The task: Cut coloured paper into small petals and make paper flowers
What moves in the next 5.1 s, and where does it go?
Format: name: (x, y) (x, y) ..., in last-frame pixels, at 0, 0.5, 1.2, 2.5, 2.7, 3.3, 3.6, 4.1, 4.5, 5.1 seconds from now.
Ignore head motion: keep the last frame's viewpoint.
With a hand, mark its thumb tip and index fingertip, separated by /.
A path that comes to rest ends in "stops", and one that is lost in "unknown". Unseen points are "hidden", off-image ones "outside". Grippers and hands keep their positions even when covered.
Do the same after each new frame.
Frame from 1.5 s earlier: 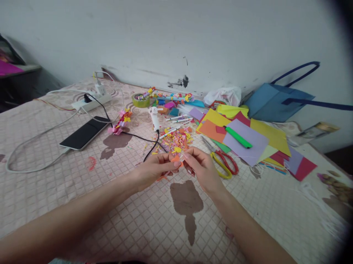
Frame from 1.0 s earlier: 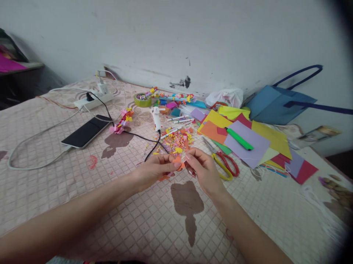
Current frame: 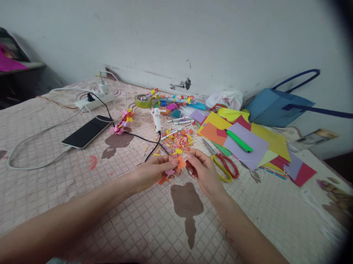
left hand: (180, 161)/(176, 170) (181, 164)/(174, 171) (179, 161)/(176, 169) (178, 166)/(176, 169) (177, 165)/(175, 170) (176, 163)/(176, 160) (175, 167)/(178, 164) (171, 163)/(175, 164) (173, 165)/(176, 158) (170, 160)/(170, 154)
right hand: (186, 155)/(188, 163) (185, 155)/(186, 163) (186, 157)/(186, 158) (179, 168)/(178, 156) (180, 168)/(177, 161) (182, 166)/(180, 164) (182, 167)/(180, 165) (182, 166)/(179, 163) (184, 163)/(183, 160) (192, 158)/(192, 154)

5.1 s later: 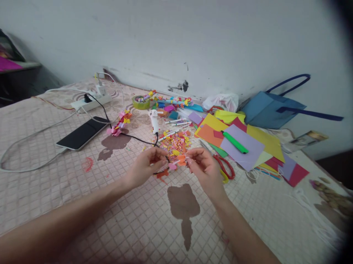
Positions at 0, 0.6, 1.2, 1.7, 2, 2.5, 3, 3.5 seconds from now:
string of orange and pink paper flowers: (173, 166) (168, 161) (172, 148) (157, 159) (152, 163) (155, 161) (157, 153) (147, 188)
left hand: (167, 162)/(166, 156) (145, 137)/(145, 139) (146, 140)/(146, 142) (153, 146)/(162, 151) (151, 143)/(162, 151) (153, 144)/(163, 154) (158, 139)/(165, 144) (143, 169)/(155, 187)
right hand: (188, 160)/(188, 155) (192, 150)/(188, 145) (217, 125)/(213, 119) (164, 145)/(157, 143) (161, 142)/(158, 139) (165, 144)/(163, 140) (164, 145)/(159, 144) (157, 161)/(156, 157)

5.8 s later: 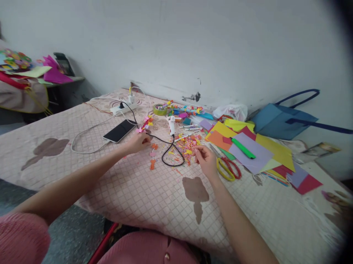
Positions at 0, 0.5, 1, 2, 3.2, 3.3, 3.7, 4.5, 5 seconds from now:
string of orange and pink paper flowers: (153, 155) (154, 155) (153, 155) (159, 147) (158, 145) (158, 145) (162, 142) stops
left hand: (150, 144)/(148, 145) (165, 132)/(166, 132) (154, 142)/(155, 143) (169, 131)/(170, 130) (156, 137)/(160, 140) (156, 136)/(161, 138) (171, 138)/(168, 141) (186, 184)/(188, 186) (187, 183)/(191, 186)
right hand: (196, 150)/(194, 149) (198, 150)/(196, 149) (198, 150)/(195, 150) (215, 147)/(213, 147) (211, 152)/(209, 154) (212, 152)/(210, 153) (213, 152)/(211, 153) (205, 158)/(200, 156) (205, 156)/(201, 152)

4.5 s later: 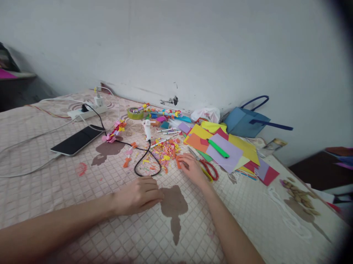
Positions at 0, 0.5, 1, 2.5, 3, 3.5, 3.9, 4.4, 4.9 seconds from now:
small orange paper piece: (177, 158) (179, 157) (182, 156) (163, 167) (163, 168) (164, 169) (164, 170) (163, 172) (164, 169)
left hand: (160, 199)/(163, 201) (160, 197)/(165, 201) (162, 196)/(167, 197) (166, 168)/(163, 164) (167, 172)/(162, 174) (167, 173)/(161, 176) (168, 170)/(162, 176) (167, 176)/(161, 178) (166, 169)/(161, 175)
right hand: (183, 163)/(177, 162) (183, 161)/(178, 157) (184, 156)/(182, 157) (166, 170)/(167, 166) (167, 168)/(167, 173) (169, 167)/(168, 175) (168, 169)/(168, 175) stops

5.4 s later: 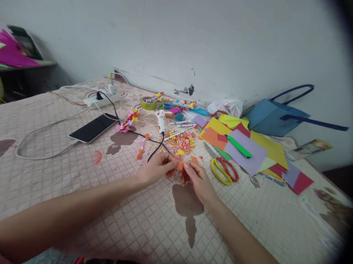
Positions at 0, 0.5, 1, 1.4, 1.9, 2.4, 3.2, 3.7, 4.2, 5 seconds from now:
left hand: (180, 163)/(176, 167) (182, 166)/(177, 170) (183, 164)/(177, 171) (182, 162)/(177, 169) (182, 160)/(177, 171) (183, 168)/(177, 173) (182, 168)/(175, 174) (184, 171)/(177, 175) (181, 171)/(176, 175) (181, 167)/(175, 174)

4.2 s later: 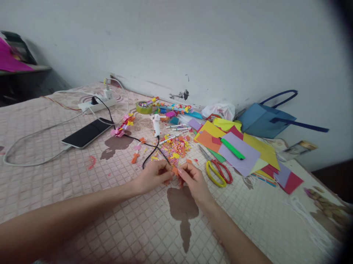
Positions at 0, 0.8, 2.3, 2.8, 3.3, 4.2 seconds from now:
stack of coloured paper sheets: hidden hidden (249, 152) (244, 150) (244, 145) (241, 152)
left hand: (175, 174)/(170, 178) (175, 170)/(170, 178) (178, 200)/(177, 205) stops
right hand: (178, 169)/(179, 175) (177, 171)/(178, 176) (215, 152)/(213, 152) (234, 166)/(237, 160) (243, 160)/(242, 161) (266, 161)/(269, 160)

